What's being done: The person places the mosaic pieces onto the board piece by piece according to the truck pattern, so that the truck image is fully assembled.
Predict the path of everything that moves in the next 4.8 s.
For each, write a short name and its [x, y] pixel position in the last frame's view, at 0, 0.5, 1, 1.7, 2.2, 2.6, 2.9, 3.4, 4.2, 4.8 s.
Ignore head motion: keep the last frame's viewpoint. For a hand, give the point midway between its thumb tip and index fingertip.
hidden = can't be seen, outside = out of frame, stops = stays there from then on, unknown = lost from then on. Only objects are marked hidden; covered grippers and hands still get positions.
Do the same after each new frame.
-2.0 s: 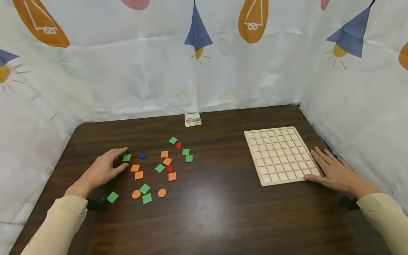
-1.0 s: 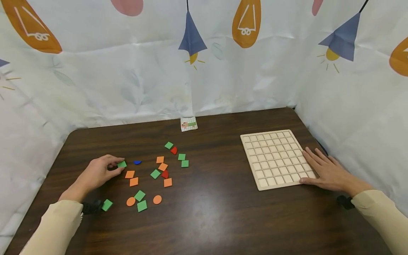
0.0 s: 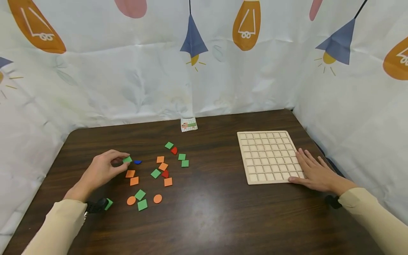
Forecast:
wooden grid board: [270, 157] [258, 158] [246, 160] [235, 162] [227, 164] [222, 165] [218, 165] stops
green square tile: [127, 160] [137, 158] [151, 157] [168, 158] [179, 158] [185, 159] [193, 158] [208, 160] [218, 159] [230, 160]
left hand: [120, 162] [130, 160] [145, 159] [163, 160] [174, 160] [181, 160] [187, 160] [203, 162] [214, 160] [226, 160]

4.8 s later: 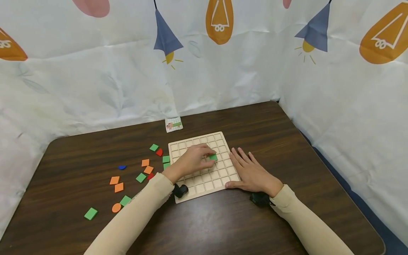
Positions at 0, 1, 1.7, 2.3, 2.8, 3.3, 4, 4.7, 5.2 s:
green square tile: [214, 158] [224, 155] stops
left hand: [210, 159] [221, 155] [223, 156] [219, 155] [200, 152] [177, 149] [161, 155] [157, 159] [158, 160]

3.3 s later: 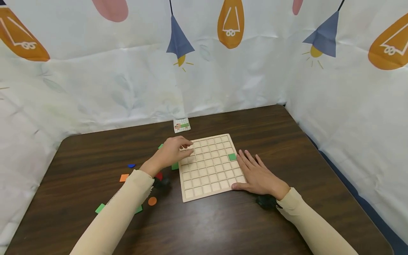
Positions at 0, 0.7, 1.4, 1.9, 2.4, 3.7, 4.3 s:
left hand: [186, 149] [170, 155] [166, 159] [167, 160] [167, 160] [168, 158] [177, 158]

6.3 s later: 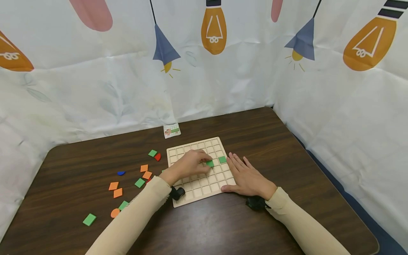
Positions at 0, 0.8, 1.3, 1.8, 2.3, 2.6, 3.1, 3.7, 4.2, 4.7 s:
green square tile: [210, 164] [221, 166] stops
left hand: [205, 165] [216, 167] [220, 166] [221, 166] [221, 167] [219, 167] [209, 166] [195, 166] [183, 165] [170, 164]

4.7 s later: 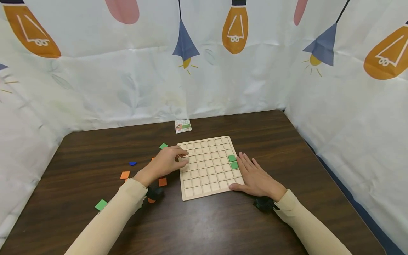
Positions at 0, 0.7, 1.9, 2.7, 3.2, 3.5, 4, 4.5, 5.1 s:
green square tile: hidden [176, 166] [175, 165] [183, 162] [188, 161] [193, 160] [201, 160] [209, 160] [219, 161]
left hand: [181, 159] [170, 167] [170, 166] [177, 164] [183, 162] [189, 161] [197, 161] [205, 161] [215, 161]

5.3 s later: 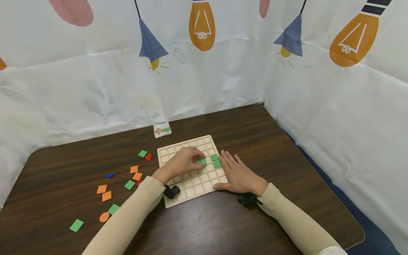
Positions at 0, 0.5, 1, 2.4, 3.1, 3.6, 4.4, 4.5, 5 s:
left hand: [198, 163] [201, 161] [202, 160] [186, 160] [164, 154] [150, 150] [137, 151] stops

